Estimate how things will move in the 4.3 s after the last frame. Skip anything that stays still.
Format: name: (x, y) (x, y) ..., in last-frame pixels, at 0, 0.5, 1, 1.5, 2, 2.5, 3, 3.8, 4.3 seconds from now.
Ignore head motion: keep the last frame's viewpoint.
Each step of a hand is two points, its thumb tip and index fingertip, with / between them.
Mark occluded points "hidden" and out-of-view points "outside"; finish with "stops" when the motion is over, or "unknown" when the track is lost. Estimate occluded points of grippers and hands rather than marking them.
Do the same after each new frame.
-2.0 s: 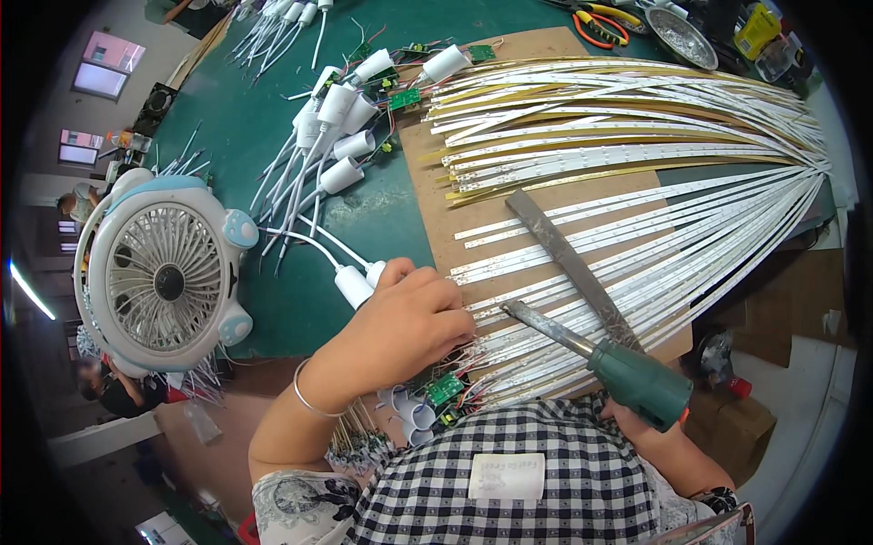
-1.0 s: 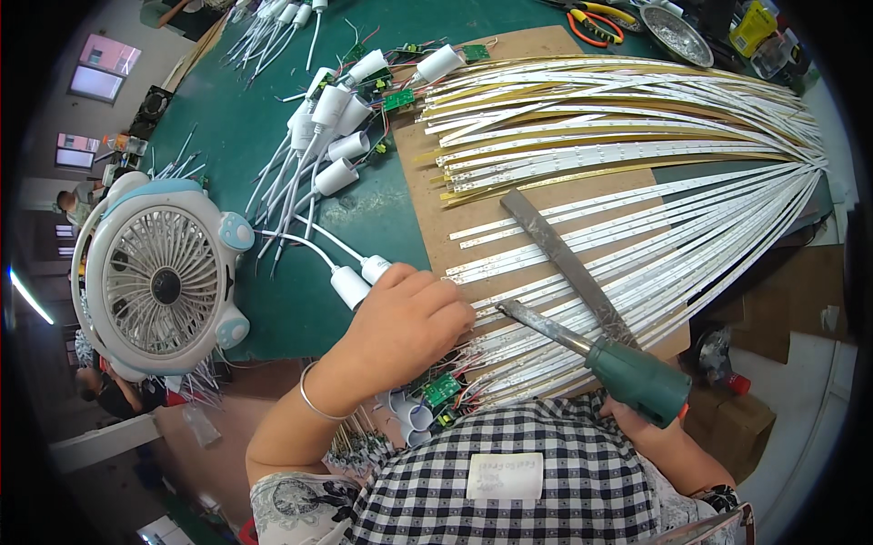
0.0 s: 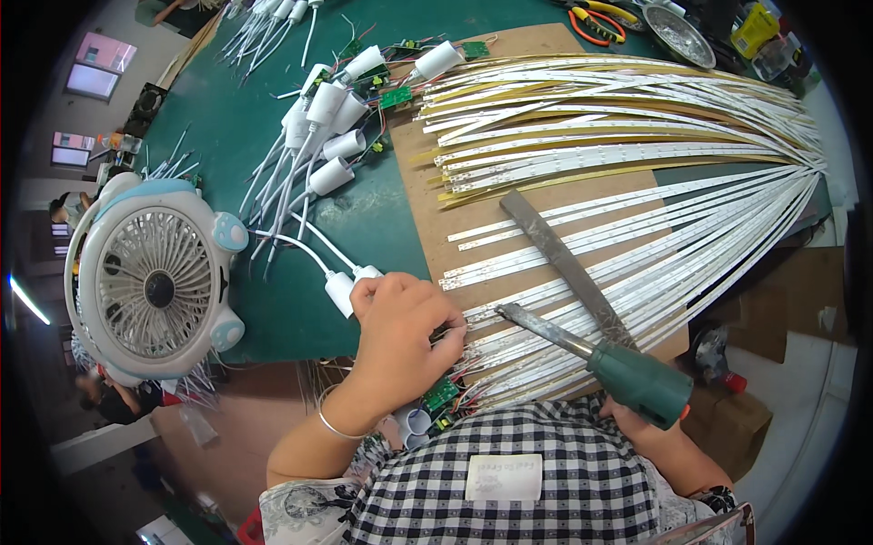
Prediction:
green soldering gun: (630, 380) (631, 380) (618, 381) (654, 369) (671, 372) (673, 348) (703, 343) (774, 278) (764, 269)
white lamp socket with cable and circuit board: (368, 277) (375, 279) (376, 280) (376, 278) (374, 279) (374, 280) (377, 305) (380, 339) (383, 361)
white lamp socket with cable and circuit board: (341, 292) (341, 292) (341, 292) (341, 292) (341, 292) (341, 292) (348, 314) (357, 356) (363, 382)
white lamp socket with cable and circuit board: (326, 102) (326, 102) (326, 102) (326, 102) (326, 102) (326, 102) (326, 102) (326, 102) (314, 116)
left hand: (453, 330)/(451, 328) (454, 326)/(452, 329) (456, 324)/(454, 328) (456, 324)/(454, 328) (455, 322)/(453, 325) (457, 321)/(455, 320) (382, 308)/(366, 280) (428, 378)/(435, 325) (288, 160)/(288, 138)
right hand: (608, 404)/(609, 372) (610, 406)/(610, 377) (593, 412)/(587, 384) (624, 403)/(620, 356) (636, 407)/(638, 358) (642, 391)/(644, 328) (677, 384)/(676, 330) (754, 312)/(754, 270) (743, 307)/(742, 264)

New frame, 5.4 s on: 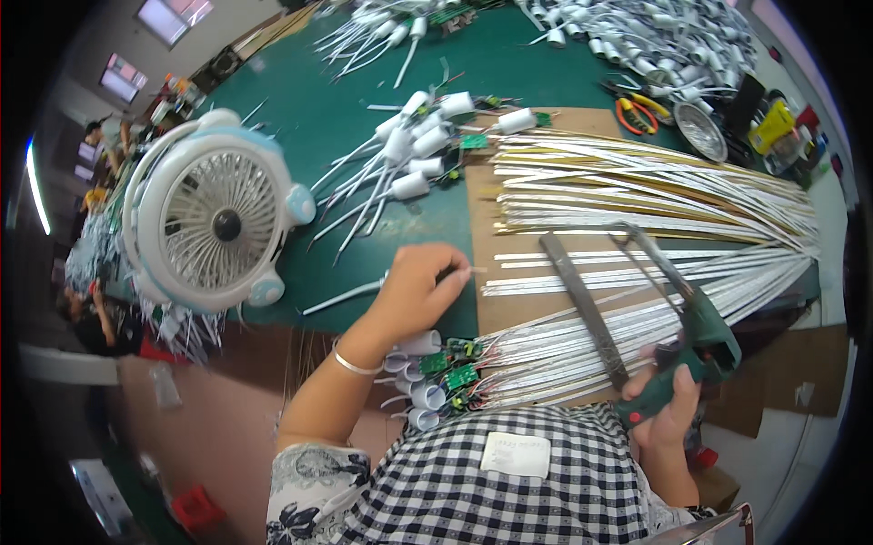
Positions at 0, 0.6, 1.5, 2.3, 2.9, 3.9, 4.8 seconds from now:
green soldering gun: (703, 331) (570, 284) (559, 292) (555, 291) (544, 295) (745, 326) (614, 371)
white lamp socket with cable and circuit board: (390, 282) (431, 315) (437, 314) (432, 310) (439, 314) (388, 256) (400, 267)
left hand: (466, 276)/(462, 272) (512, 329)/(511, 326) (512, 339)/(512, 339) (500, 326)/(499, 327) (503, 348)/(499, 339) (461, 287)/(471, 281) (462, 309)/(476, 300)
right hand: (682, 365)/(672, 331) (531, 341)/(533, 328) (524, 347)/(529, 325) (523, 348)/(527, 322) (515, 348)/(525, 328) (697, 350)/(701, 337) (586, 401)/(582, 385)

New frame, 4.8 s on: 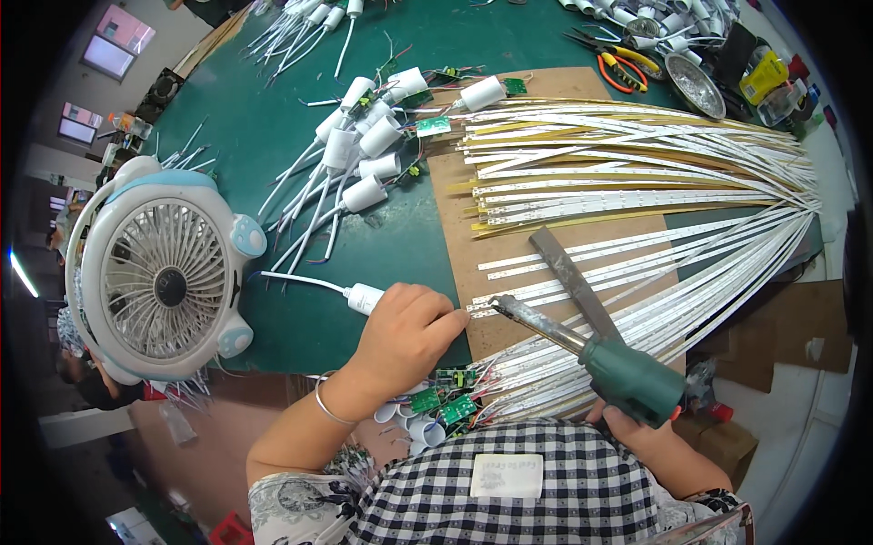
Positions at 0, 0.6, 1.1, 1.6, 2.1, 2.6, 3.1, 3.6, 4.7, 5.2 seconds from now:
green soldering gun: (625, 375) (609, 382) (617, 389) (612, 386) (610, 385) (644, 390) (613, 389) (624, 388) (622, 385) (615, 379)
right hand: (597, 411)/(592, 393) (582, 416)/(582, 389) (583, 420)/(581, 394) (585, 419)/(582, 395) (584, 424)/(581, 396) (607, 427)/(608, 381) (584, 429)/(584, 403) (592, 420)/(593, 395) (593, 420)/(595, 395) (589, 416)/(590, 383)

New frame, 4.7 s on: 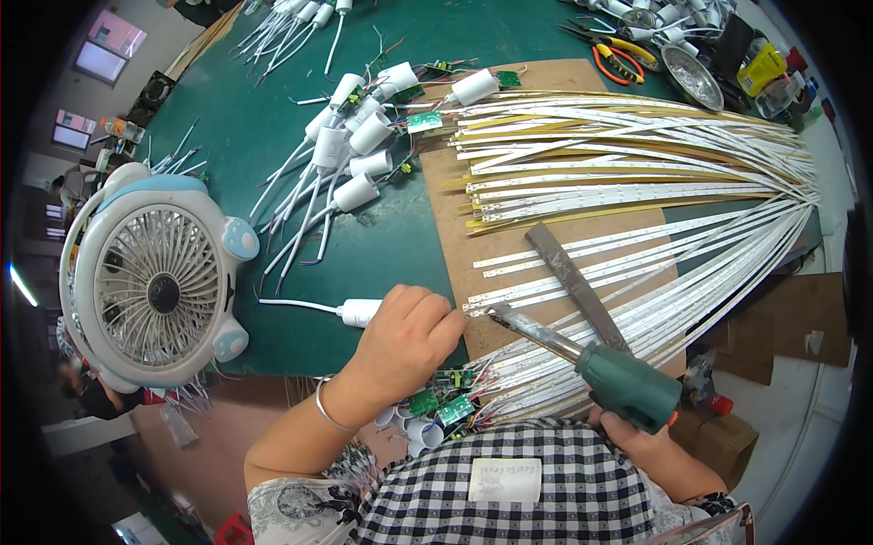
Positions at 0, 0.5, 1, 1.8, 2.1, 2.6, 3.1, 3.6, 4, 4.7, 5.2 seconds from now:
green soldering gun: (621, 381) (614, 375) (608, 375) (810, 214) (807, 133) (774, 260) (640, 375) (628, 375) (627, 374) (625, 376) (621, 379)
right hand: (592, 417)/(593, 391) (587, 413)/(588, 379) (585, 413)/(584, 395) (788, 240)/(780, 202) (788, 126)/(775, 110) (753, 293)/(745, 249) (612, 415)/(612, 364) (604, 410)/(599, 380) (604, 409)/(600, 382) (599, 414)/(597, 395) (594, 418)/(595, 395)

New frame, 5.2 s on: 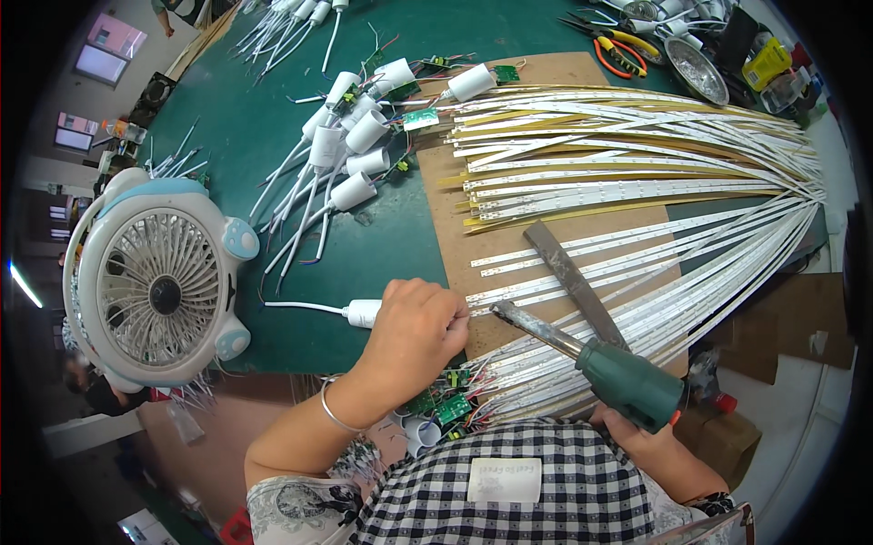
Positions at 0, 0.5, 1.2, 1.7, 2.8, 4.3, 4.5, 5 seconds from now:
green soldering gun: (623, 380) (621, 380) (621, 380) (619, 380) (623, 376) (685, 329) (684, 331) (678, 326)
white lamp socket with cable and circuit board: (363, 313) (356, 316) (358, 316) (358, 315) (358, 316) (359, 354) stops
white lamp socket with cable and circuit board: (352, 191) (352, 191) (352, 191) (352, 191) (352, 191) hidden (351, 178) (323, 276)
left hand: (460, 319)/(458, 313) (454, 324)/(452, 317) (454, 319)/(453, 317) (455, 318)/(454, 315) (455, 320)/(456, 316) (395, 198)/(387, 174) (367, 185)/(373, 165) (394, 280)/(393, 245)
right hand: (596, 420)/(597, 396) (596, 419)/(598, 390) (595, 420)/(596, 395) (590, 423)/(596, 389) (595, 409)/(595, 385) (659, 374)/(660, 323) (654, 378)/(655, 327) (653, 376)/(651, 323)

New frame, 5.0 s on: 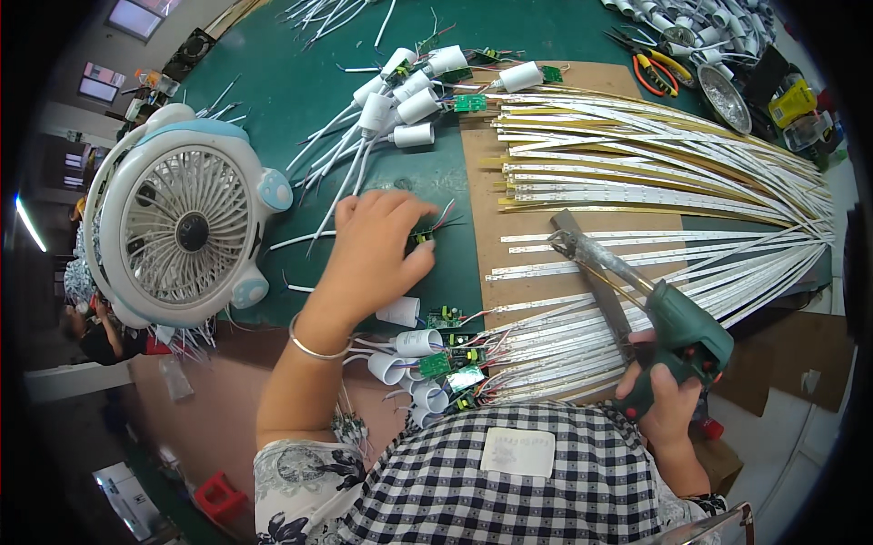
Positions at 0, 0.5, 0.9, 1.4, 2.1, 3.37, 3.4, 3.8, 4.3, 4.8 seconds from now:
green soldering gun: (683, 324) (679, 325) (669, 327) (656, 338) (639, 350) (629, 355) (629, 355) (613, 359) (628, 367) (614, 364)
white lamp socket with cable and circuit board: (357, 232) (355, 231) (357, 230) (378, 242) (381, 244) stops
left hand: (424, 247)/(429, 213) (448, 230)/(441, 221) (446, 230)/(445, 222) (471, 277)/(471, 273) (476, 281)/(478, 275) stops
right hand: (658, 367)/(658, 320) (652, 367)/(656, 320) (641, 371)/(641, 325) (626, 378)/(632, 333) (613, 387)/(617, 339) (603, 391)/(608, 344) (602, 391)/(607, 346) (583, 402)/(593, 369) stops

